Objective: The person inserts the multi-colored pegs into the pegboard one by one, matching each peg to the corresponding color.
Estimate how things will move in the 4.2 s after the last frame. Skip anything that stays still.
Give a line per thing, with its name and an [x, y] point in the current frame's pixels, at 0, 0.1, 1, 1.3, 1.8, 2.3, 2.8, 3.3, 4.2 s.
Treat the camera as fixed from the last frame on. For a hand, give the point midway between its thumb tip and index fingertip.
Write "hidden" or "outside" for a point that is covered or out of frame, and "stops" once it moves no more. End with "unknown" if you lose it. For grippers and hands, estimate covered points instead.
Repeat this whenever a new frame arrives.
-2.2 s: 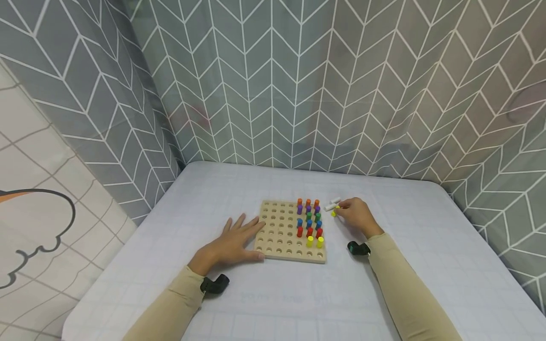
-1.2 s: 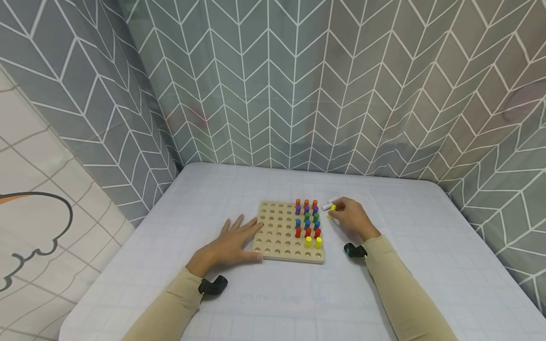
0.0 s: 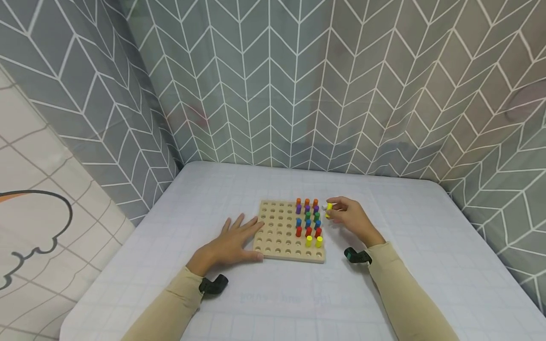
yellow peg: [328, 210] [327, 210] [319, 212] [315, 213] [304, 222] [300, 231] [298, 237] stops
right hand: [327, 208] [325, 209] [317, 211] [311, 212] [300, 221] [298, 231] [296, 239] stops

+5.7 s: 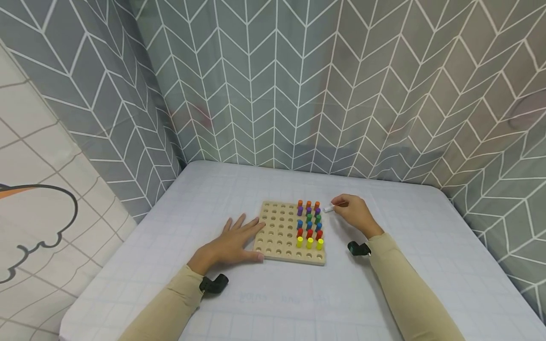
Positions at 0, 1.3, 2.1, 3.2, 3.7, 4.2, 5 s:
white peg: [329, 209] [329, 209] [331, 215] [329, 237] [329, 244] [323, 248] [322, 252]
right hand: [333, 207] [330, 213] [330, 213] [327, 234] [327, 244] [322, 249] [319, 254]

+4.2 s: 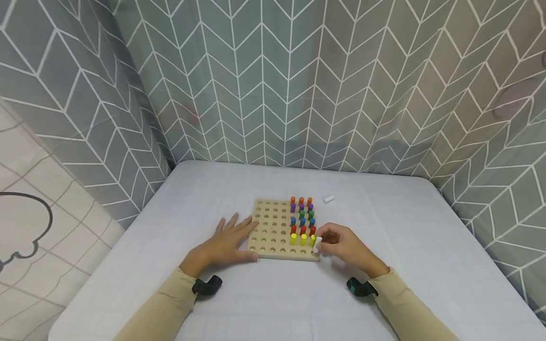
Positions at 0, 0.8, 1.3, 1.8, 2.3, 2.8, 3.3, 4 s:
right hand: [315, 245] [313, 251] [327, 228] [327, 203] [328, 200] [328, 202] [329, 202] [336, 199]

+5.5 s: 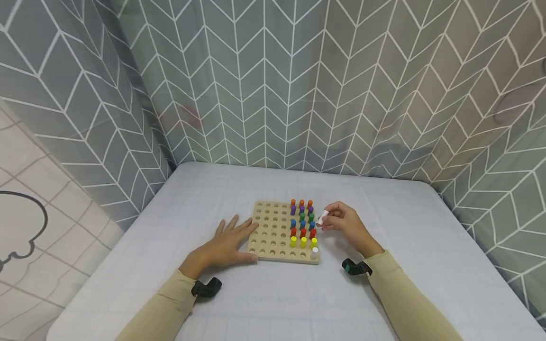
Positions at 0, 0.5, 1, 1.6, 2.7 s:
white peg: [322, 217] [319, 223] [312, 234] [308, 242] [304, 250]
right hand: [325, 216] [319, 222] [312, 234] [308, 242] [303, 253]

